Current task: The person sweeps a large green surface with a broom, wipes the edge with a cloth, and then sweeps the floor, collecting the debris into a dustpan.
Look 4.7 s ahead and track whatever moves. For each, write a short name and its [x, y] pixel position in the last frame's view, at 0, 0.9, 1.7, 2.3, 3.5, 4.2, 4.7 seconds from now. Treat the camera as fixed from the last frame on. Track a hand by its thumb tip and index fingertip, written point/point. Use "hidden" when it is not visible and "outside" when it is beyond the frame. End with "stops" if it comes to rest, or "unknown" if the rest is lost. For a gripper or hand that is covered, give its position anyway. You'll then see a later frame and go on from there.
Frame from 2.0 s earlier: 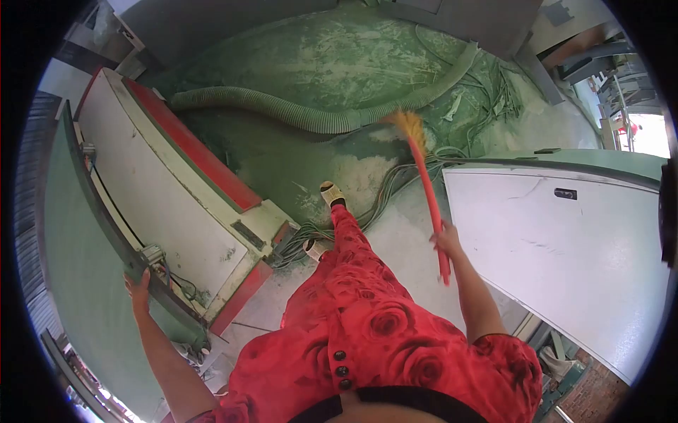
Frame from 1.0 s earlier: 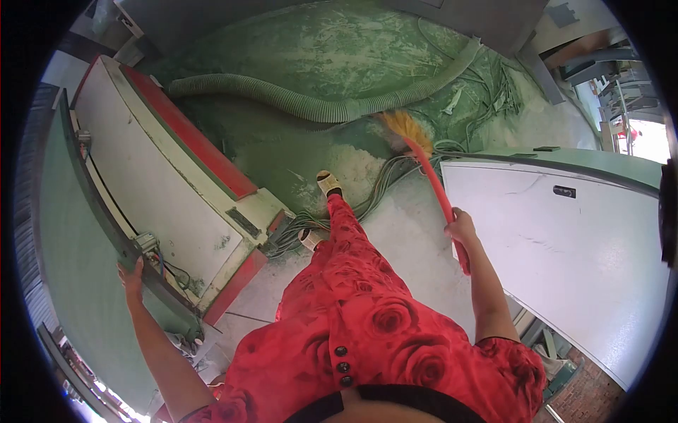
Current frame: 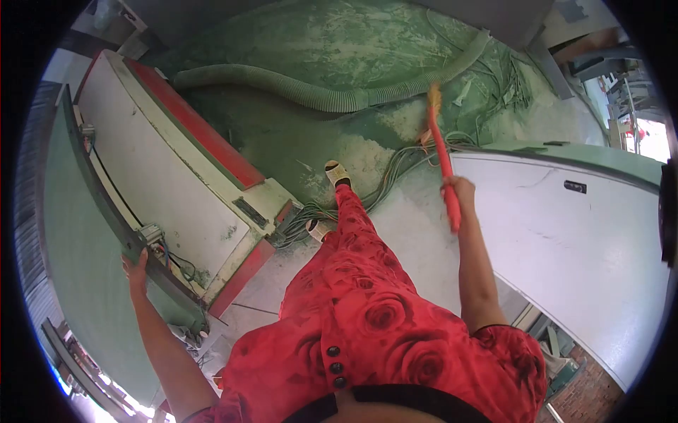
straw broom with red handle: [442, 153] [401, 176] [386, 190] [427, 149] [386, 216] [288, 185] [353, 201]
right hand: [447, 179]/[447, 183] [399, 217]/[404, 210] [423, 268]/[423, 241] [421, 175]/[427, 172] [413, 267]/[414, 249] [306, 203]/[309, 205] [401, 257]/[399, 232]

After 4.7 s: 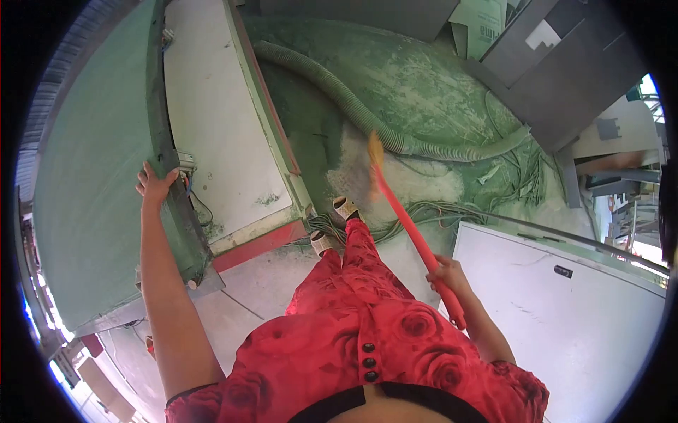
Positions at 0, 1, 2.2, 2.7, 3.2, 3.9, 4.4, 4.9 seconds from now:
straw broom with red handle: [404, 217] [376, 112] [294, 84] [306, 81] [311, 91] [322, 84] [352, 107] [335, 81]
right hand: [429, 275]/[429, 257] [427, 178]/[417, 157] [311, 97]/[314, 107] [340, 103]/[343, 112] [335, 109]/[335, 119] [329, 95]/[332, 97] [367, 119]/[367, 124] [362, 101]/[355, 89]

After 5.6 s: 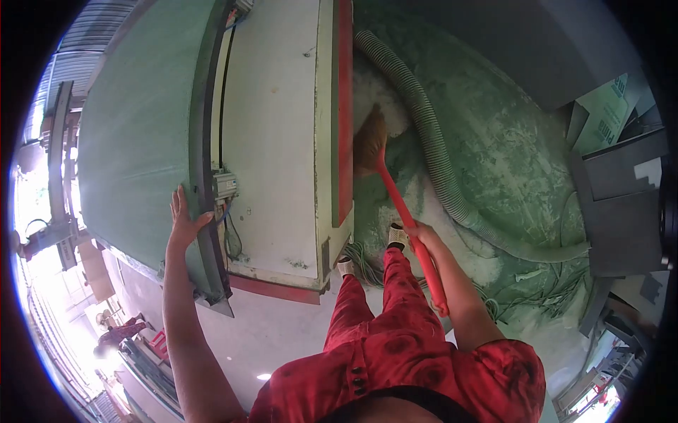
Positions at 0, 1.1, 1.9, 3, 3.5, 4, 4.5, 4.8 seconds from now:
straw broom with red handle: [399, 203] [413, 202] [396, 195] [386, 310] [424, 278] [421, 268] [401, 284] [408, 282]
right hand: [405, 228]/[405, 222] [420, 215]/[415, 222] [396, 210]/[396, 202] [402, 356]/[409, 330] [445, 310]/[443, 288] [450, 312]/[450, 280] [419, 311]/[415, 290] [438, 319]/[432, 295]

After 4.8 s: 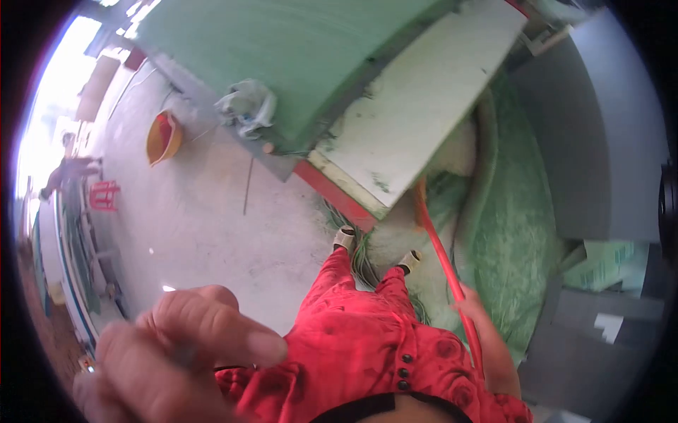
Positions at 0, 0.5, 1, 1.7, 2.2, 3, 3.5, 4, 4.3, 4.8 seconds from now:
straw broom with red handle: [445, 262] hidden hidden [386, 290] [342, 301] [195, 224] [194, 171] [200, 151] [186, 153] [177, 149]

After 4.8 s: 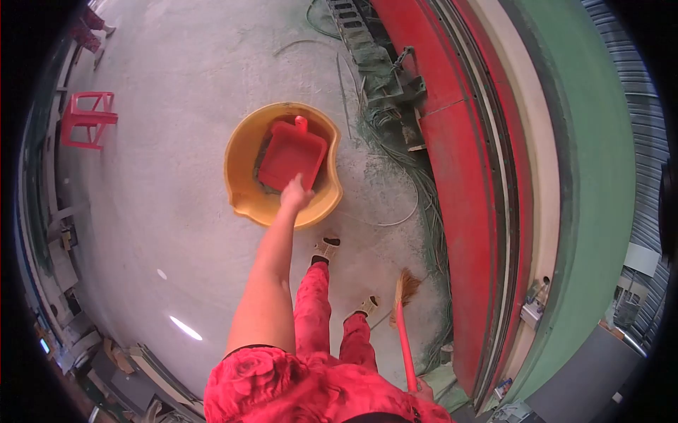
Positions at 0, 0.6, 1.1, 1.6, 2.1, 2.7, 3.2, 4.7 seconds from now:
straw broom with red handle: [405, 344] [395, 330] [428, 347] [444, 377] [435, 410] outside outside outside
red plastic dustpan: [292, 155] [301, 160] [281, 173] [246, 195] [398, 252] [422, 387] [414, 414] [462, 404]
left hand: [311, 195]/[299, 174] [301, 135]/[306, 116] [259, 175]/[255, 176] [232, 228]/[224, 222] [378, 294]/[376, 291] [426, 405]/[423, 400] outside outside/[458, 422]
right hand: [404, 393]/[415, 380] [399, 378]/[407, 363] [433, 361]/[437, 358] [443, 373]/[443, 370] [435, 411]/[435, 408] outside outside outside

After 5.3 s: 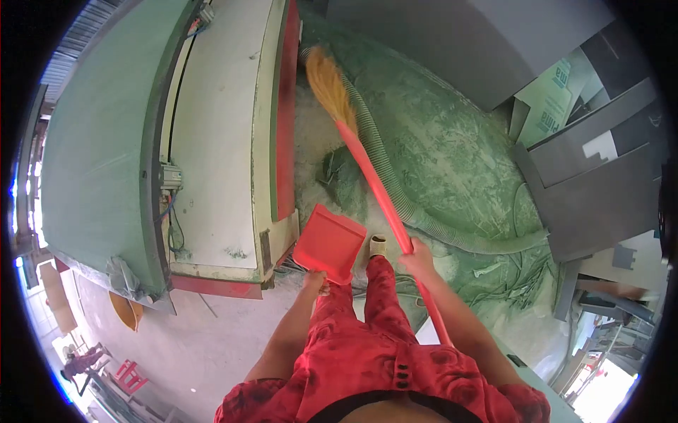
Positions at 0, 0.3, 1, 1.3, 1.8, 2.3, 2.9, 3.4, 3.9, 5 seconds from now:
straw broom with red handle: [379, 192] [366, 176] [377, 172] [372, 176] [372, 198] [369, 177] [368, 192] [369, 176] [375, 194] [371, 184]
red plastic dustpan: [329, 244] [330, 247] [329, 232] [330, 218] [326, 207] stops
left hand: [326, 275]/[324, 272] [327, 275]/[325, 272] [326, 258]/[321, 254] [325, 242]/[323, 239] [321, 222]/[322, 224] [321, 230]/[320, 228] [321, 228]/[323, 229] [327, 232]/[326, 234] [324, 226]/[324, 231] [322, 228]/[322, 232]
right hand: [400, 257]/[407, 248] [387, 215]/[391, 207] [398, 202]/[406, 196] [406, 212]/[407, 206] [415, 227]/[412, 220] [419, 227]/[417, 217] [405, 201]/[400, 198] [425, 223]/[425, 215] [405, 241]/[409, 235] [410, 239]/[410, 230]

